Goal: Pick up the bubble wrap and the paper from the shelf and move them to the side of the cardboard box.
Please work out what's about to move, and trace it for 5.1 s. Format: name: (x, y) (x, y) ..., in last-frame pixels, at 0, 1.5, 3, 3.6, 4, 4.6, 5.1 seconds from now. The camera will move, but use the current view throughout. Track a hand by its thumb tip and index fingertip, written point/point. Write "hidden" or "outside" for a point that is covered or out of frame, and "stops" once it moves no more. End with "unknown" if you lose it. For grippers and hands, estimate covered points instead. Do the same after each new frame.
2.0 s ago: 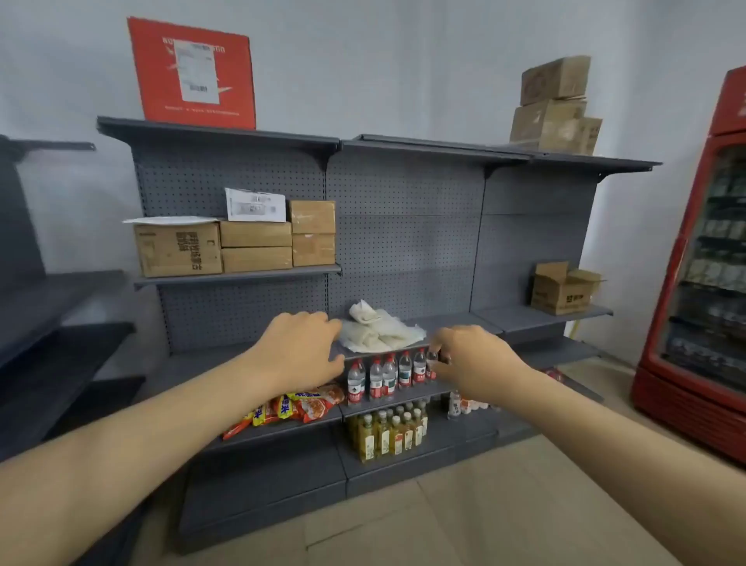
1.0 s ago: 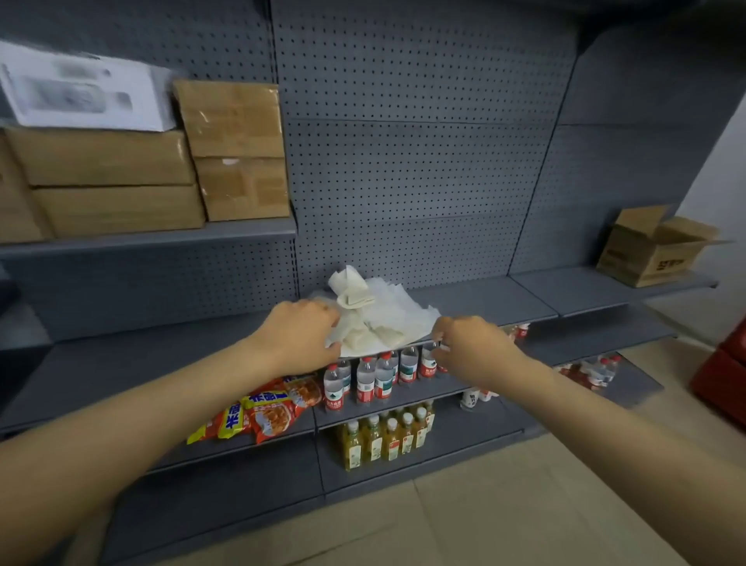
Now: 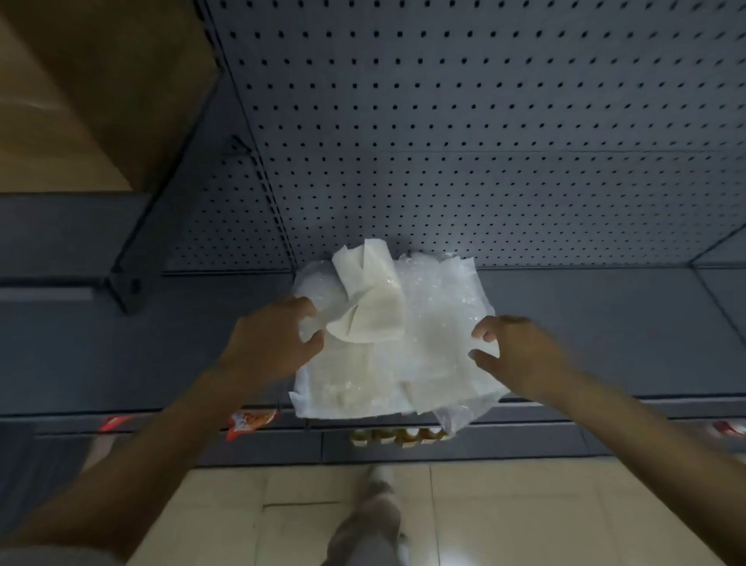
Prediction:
white folded paper: (369, 294) (378, 294) (574, 300) outside outside outside outside
stack of bubble wrap: (399, 344) (410, 326) (590, 347) outside outside outside outside
left hand: (325, 327)/(317, 308) (324, 307)/(333, 312) (522, 284)/(503, 270) (714, 452)/(694, 411) outside outside outside
right hand: (468, 347)/(471, 331) (467, 282)/(469, 294) (654, 347)/(665, 347) outside outside outside outside

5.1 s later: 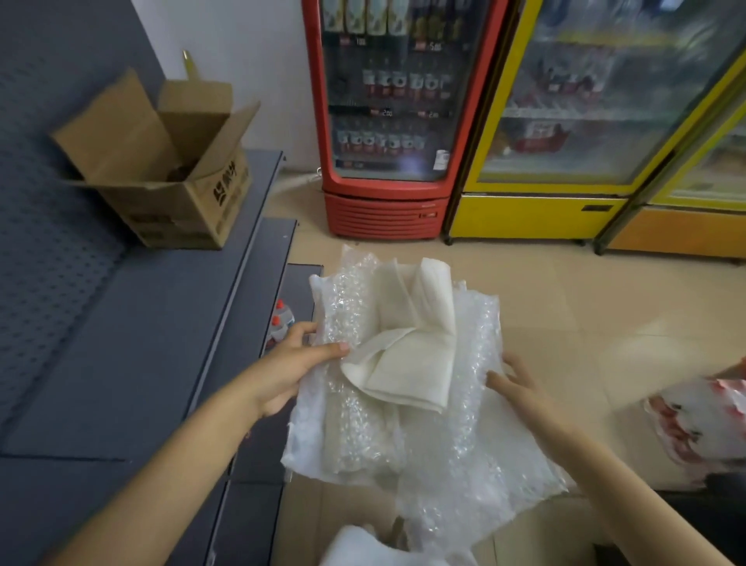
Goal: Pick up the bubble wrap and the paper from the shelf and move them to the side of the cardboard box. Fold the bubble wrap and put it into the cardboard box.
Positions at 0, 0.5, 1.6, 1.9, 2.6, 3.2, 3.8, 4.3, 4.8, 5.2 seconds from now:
white folded paper: (408, 338) (371, 228) (113, 278) (65, 297) (66, 331) (35, 295) (1, 304) outside stops
bubble wrap sheet: hidden hidden hidden hidden (108, 253) (108, 253) (95, 250) (82, 233) (20, 183) outside
stack of bubble wrap: (417, 403) (388, 192) (119, 157) (94, 192) (76, 223) (67, 202) stops
left hand: (350, 343)/(334, 324) (333, 247)/(318, 244) (101, 286)/(89, 322) (55, 320)/(41, 347) (17, 431)/(3, 439) (128, 295)/(73, 310) (121, 370)/(56, 377) (82, 256)/(58, 272) (7, 260)/(35, 266) (29, 288)/(35, 277)
right hand: (478, 370)/(484, 354) (426, 220)/(424, 220) (155, 238)/(148, 239) (115, 245)/(113, 242) (137, 244)/(133, 237) (140, 282)/(145, 260) (136, 263)/(147, 262) (126, 252)/(124, 262) (52, 202)/(42, 213) (2, 114)/outside

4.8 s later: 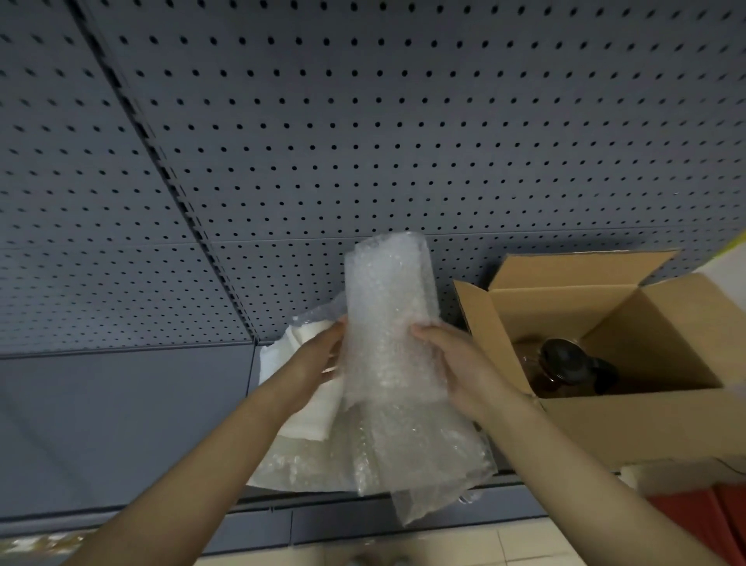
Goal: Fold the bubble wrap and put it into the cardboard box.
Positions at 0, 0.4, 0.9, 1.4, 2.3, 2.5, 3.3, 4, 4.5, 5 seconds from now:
bubble wrap sheet: (393, 321) (430, 258) (412, 234) (381, 340) (311, 384) (316, 398) (334, 424) (312, 415) (339, 389) (380, 417)
left hand: (347, 318)/(356, 331) (332, 342)/(337, 346) (355, 308)/(408, 322) (354, 324)/(390, 332) (314, 405)/(331, 395) (314, 421)/(328, 400) (318, 403)/(318, 362) (336, 400)/(325, 359) (353, 372)/(354, 340) (380, 393)/(398, 364)
right hand: (408, 329)/(396, 324) (464, 263)/(441, 261) (456, 255)/(424, 253) (411, 340)/(409, 328) (387, 371)/(381, 367) (372, 380)/(369, 355) (394, 387)/(383, 340) (342, 396)/(336, 351) (367, 387)/(383, 356) (424, 402)/(431, 348)

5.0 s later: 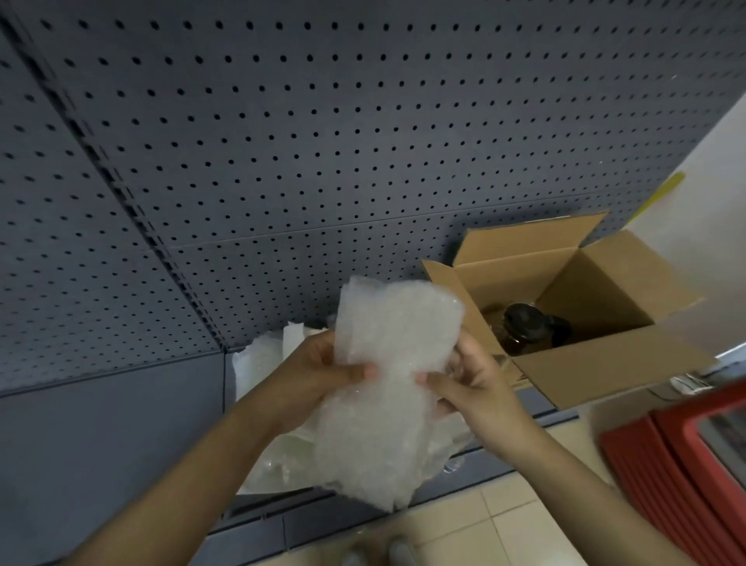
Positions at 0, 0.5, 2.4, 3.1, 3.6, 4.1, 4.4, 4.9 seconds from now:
bubble wrap sheet: (387, 385) (450, 375) (573, 265) (489, 332) (506, 332) (503, 335) stops
bubble wrap sheet: (415, 399) (415, 399) (415, 399) (415, 399) (415, 399) (415, 399) (415, 399) (386, 375)
left hand: (374, 371)/(386, 342) (427, 304)/(456, 331) (500, 322)/(505, 304) (497, 317)/(498, 302) (490, 327)/(504, 304) (380, 376)/(390, 360) (321, 430)/(328, 414) (338, 449)/(345, 442)
right hand: (416, 373)/(416, 321) (465, 364)/(467, 354) (579, 261)/(577, 248) (481, 334)/(480, 332) (493, 307)/(510, 325) (463, 295)/(455, 306) (378, 410)/(379, 372) (393, 400)/(405, 382)

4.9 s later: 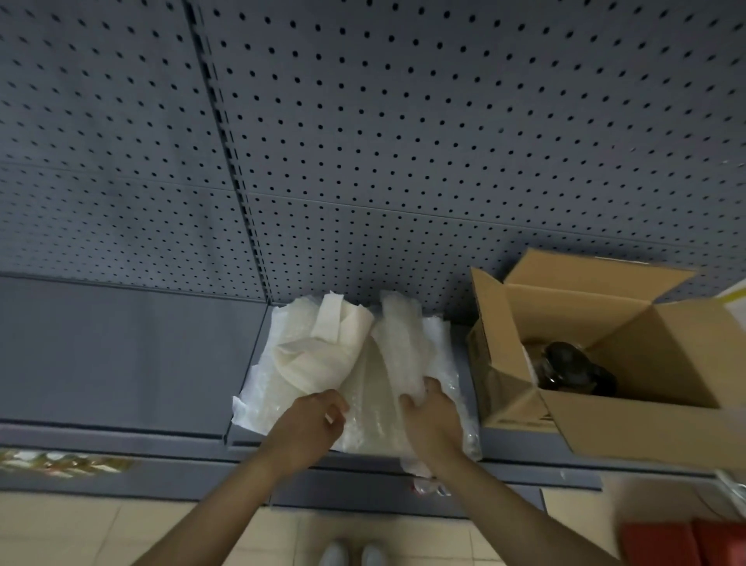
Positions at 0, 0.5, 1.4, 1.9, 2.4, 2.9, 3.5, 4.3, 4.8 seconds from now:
bubble wrap sheet: (406, 368) (428, 360) (409, 334) (423, 332) (409, 321) (397, 323) (414, 339) (397, 411) (544, 332)
left hand: (340, 417)/(349, 413) (371, 385)/(379, 386) (314, 266)/(348, 278) (376, 335)/(359, 237) (352, 319)/(359, 297) (349, 288)/(339, 285) (397, 315)/(423, 308) unknown
right hand: (405, 392)/(422, 381) (451, 365)/(459, 386) (486, 348)/(477, 321) (495, 322)/(526, 274) (467, 341)/(479, 322) (462, 315)/(443, 291) (451, 331)/(429, 329) (435, 407)/(443, 334) (578, 345)/(576, 315)

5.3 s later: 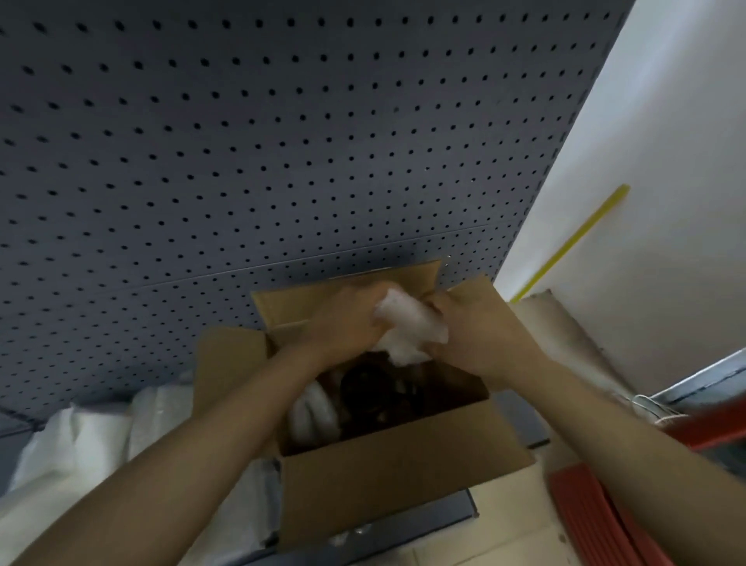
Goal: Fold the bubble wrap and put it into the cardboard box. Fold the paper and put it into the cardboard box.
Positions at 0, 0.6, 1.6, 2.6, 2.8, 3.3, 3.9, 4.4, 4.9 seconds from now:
white folded paper: (70, 467) (70, 467) (70, 467) (26, 470) (2, 449) outside outside outside outside
bubble wrap sheet: (408, 324) (388, 361) hidden (372, 377) stops
left hand: (392, 311)/(394, 287) (366, 357)/(367, 330) outside outside outside outside outside outside outside
right hand: (420, 340)/(421, 298) (414, 371)/(402, 348) (138, 381)/(159, 358) (40, 484)/(55, 457) (2, 471)/(16, 442) outside (39, 449)/outside outside outside

